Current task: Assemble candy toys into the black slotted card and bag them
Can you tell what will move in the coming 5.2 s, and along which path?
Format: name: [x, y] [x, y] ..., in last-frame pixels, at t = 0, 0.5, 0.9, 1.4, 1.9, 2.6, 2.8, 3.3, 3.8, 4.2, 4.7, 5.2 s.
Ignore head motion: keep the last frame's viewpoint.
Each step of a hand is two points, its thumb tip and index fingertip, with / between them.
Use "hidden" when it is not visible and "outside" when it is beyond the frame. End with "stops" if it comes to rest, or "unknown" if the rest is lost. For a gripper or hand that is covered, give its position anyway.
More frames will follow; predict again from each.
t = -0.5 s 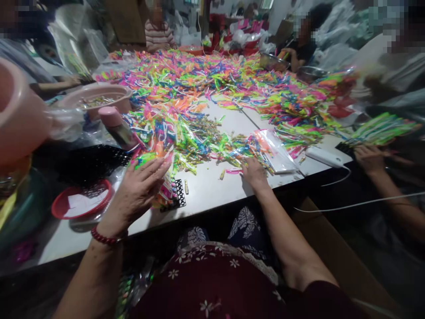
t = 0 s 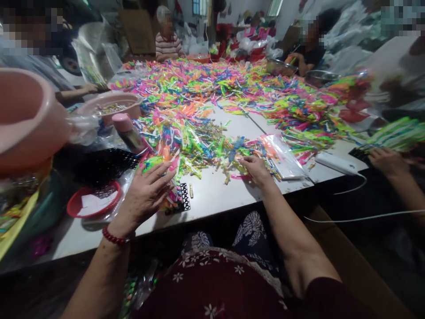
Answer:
orange candy toy: hidden [232, 149] [181, 194] [175, 204] [171, 201] stops
green candy toy: hidden hidden hidden hidden hidden [201, 162] [187, 171] [179, 179] hidden hidden hidden hidden
blue candy toy: hidden hidden hidden hidden hidden hidden hidden hidden [228, 160] [216, 163] [188, 171] [181, 186]
left hand: [170, 186]/[179, 171] [171, 186]/[177, 168] [170, 186]/[176, 168] [177, 192]/[179, 168] [173, 188]/[178, 165] [171, 179]/[172, 162] [170, 180]/[172, 162] [172, 177]/[175, 159] [172, 179]/[174, 161] stops
right hand: [239, 159]/[240, 163] [222, 162]/[224, 161] [185, 204]/[183, 203] [183, 206]/[180, 205] [215, 173]/[219, 165] [197, 178]/[199, 177] [185, 180]/[187, 182] [181, 182]/[180, 183] [232, 166]/[231, 162] [215, 168]/[218, 167] [185, 184]/[184, 185] [184, 186]/[184, 184]

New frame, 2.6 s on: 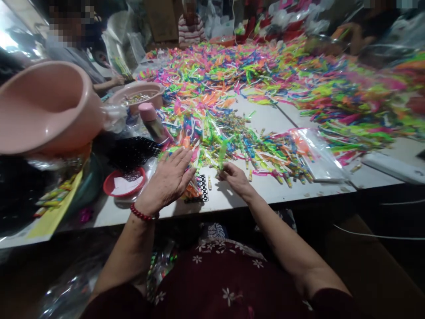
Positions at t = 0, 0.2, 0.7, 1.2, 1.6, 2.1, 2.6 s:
green candy toy: [222, 155] [206, 162] [198, 171] hidden hidden hidden hidden
blue candy toy: hidden hidden hidden [250, 154] [237, 157] [207, 163] [200, 177]
right hand: [217, 171]/[219, 170] [204, 172]/[206, 174] [200, 173]/[199, 175] [254, 161]/[253, 157] [236, 162]/[239, 161] [205, 176]/[203, 177] [203, 178]/[203, 175]

